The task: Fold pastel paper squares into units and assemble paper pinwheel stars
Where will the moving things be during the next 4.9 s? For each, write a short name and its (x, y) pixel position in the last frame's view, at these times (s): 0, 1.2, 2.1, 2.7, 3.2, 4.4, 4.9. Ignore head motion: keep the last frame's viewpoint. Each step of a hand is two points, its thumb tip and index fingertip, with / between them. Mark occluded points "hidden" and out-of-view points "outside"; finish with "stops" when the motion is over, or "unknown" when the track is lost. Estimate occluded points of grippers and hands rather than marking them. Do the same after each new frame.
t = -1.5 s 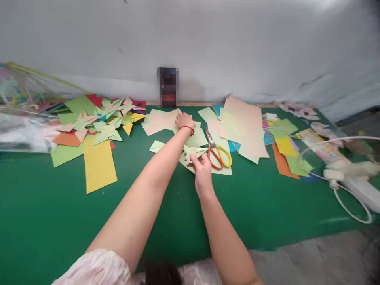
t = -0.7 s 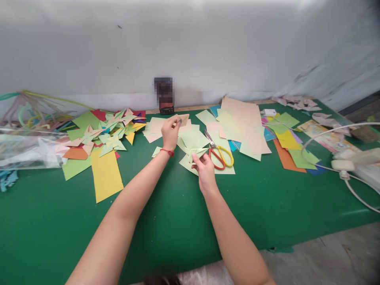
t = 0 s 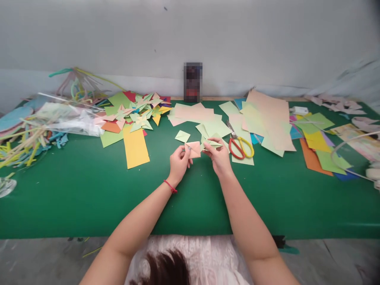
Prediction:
light green folded paper unit: (211, 144) (207, 145) (209, 145) (206, 148) stops
left hand: (189, 147)/(191, 151) (189, 147)/(192, 153) (192, 151)/(191, 148) (191, 150)/(192, 151) (191, 150)/(191, 151) (192, 158)/(194, 151) (192, 156)/(192, 151)
right hand: (207, 143)/(209, 140) (204, 145)/(207, 143) (207, 144)/(211, 143) (202, 150)/(203, 147) (201, 151)/(203, 146) (201, 148)/(201, 143) (200, 151)/(199, 146)

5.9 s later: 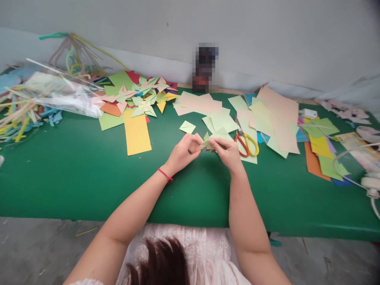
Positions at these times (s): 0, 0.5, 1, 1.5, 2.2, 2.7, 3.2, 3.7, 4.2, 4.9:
light green folded paper unit: (207, 142) (206, 144) (206, 144) (204, 144) (210, 142) (202, 145) (199, 145) (205, 143) stops
left hand: (200, 150)/(200, 144) (199, 151)/(199, 143) (201, 151)/(198, 144) (197, 143)/(192, 139) (190, 133)/(198, 134) (194, 139)/(194, 134) (194, 140)/(195, 137) (196, 140)/(196, 136) (196, 141)/(195, 136) (194, 138)/(195, 136)
right hand: (210, 143)/(207, 141) (208, 145)/(204, 143) (207, 147)/(203, 146) (202, 149)/(200, 145) (208, 142)/(206, 139) (202, 148)/(198, 139) (198, 149)/(197, 148) (202, 144)/(201, 142) stops

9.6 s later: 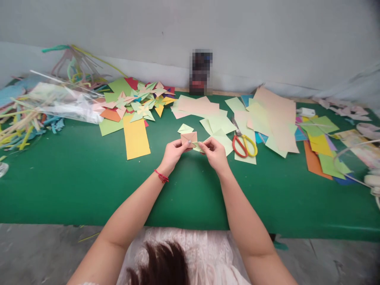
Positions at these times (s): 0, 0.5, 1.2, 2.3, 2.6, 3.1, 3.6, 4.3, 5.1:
left hand: (192, 143)/(193, 142) (191, 142)/(189, 145) (194, 146)/(191, 144) (193, 145)/(190, 143) (194, 146)/(191, 145) (195, 147)/(191, 144) (194, 146)/(190, 145) (195, 150)/(192, 147) (196, 151)/(193, 148)
right hand: (200, 144)/(203, 148) (197, 146)/(200, 150) (193, 151)/(197, 148) (197, 148)/(196, 149) (196, 149)/(198, 151) (197, 147)/(200, 151) stops

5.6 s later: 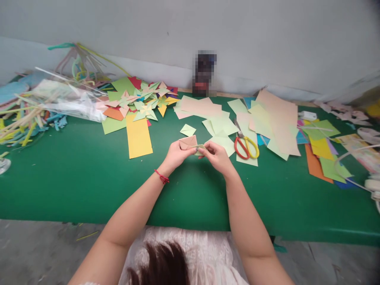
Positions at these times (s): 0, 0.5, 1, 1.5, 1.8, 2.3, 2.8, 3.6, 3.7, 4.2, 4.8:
pink folded paper unit: (188, 142) (188, 143) (186, 142) (182, 141) (181, 141) (181, 141) (184, 142) (186, 143) (186, 143) (182, 141) (180, 139)
left hand: (197, 149)/(194, 147) (199, 148)/(194, 152) (198, 146)/(193, 152) (193, 142)/(193, 150) (192, 141)/(193, 143) (193, 141)/(191, 148) (197, 144)/(193, 151) (198, 146)/(192, 151) (198, 146)/(193, 151) (194, 143)/(191, 146) (192, 141)/(191, 140)
right hand: (200, 150)/(201, 152) (201, 150)/(202, 154) (201, 148)/(198, 154) (194, 148)/(192, 145) (193, 147)/(192, 149) (191, 148)/(189, 153) (199, 144)/(197, 145) (200, 144)/(198, 149) (200, 144)/(199, 149) (201, 144)/(197, 149) (198, 146)/(198, 148)

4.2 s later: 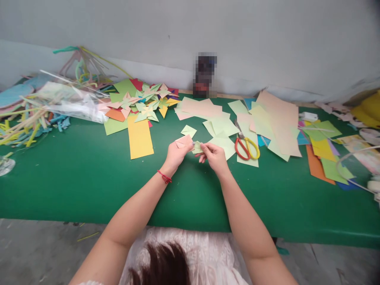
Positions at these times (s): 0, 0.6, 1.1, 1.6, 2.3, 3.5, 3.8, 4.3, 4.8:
pink folded paper unit: (183, 142) (181, 140) (180, 139) (179, 139) (179, 139) (165, 127) stops
light green folded paper unit: (198, 147) (197, 146) (196, 145) (195, 143) (195, 143) (177, 125) stops
light green paper square: (224, 146) (224, 146) (224, 146) (224, 146) (224, 146) (226, 133) (214, 129) (199, 137) (203, 146)
left hand: (195, 144)/(192, 147) (193, 142)/(192, 141) (192, 142)/(190, 143) (190, 140)/(189, 137) (190, 140)/(189, 138) (171, 133)/(158, 124) (172, 128)/(172, 121) (193, 145)/(194, 140) (199, 153)/(204, 143)
right hand: (201, 145)/(198, 150) (198, 147)/(198, 149) (198, 147)/(200, 151) (203, 143)/(201, 150) (205, 142)/(202, 150) (230, 135)/(232, 132) (218, 141)/(213, 141) (217, 141)/(214, 131) (211, 143)/(211, 139)

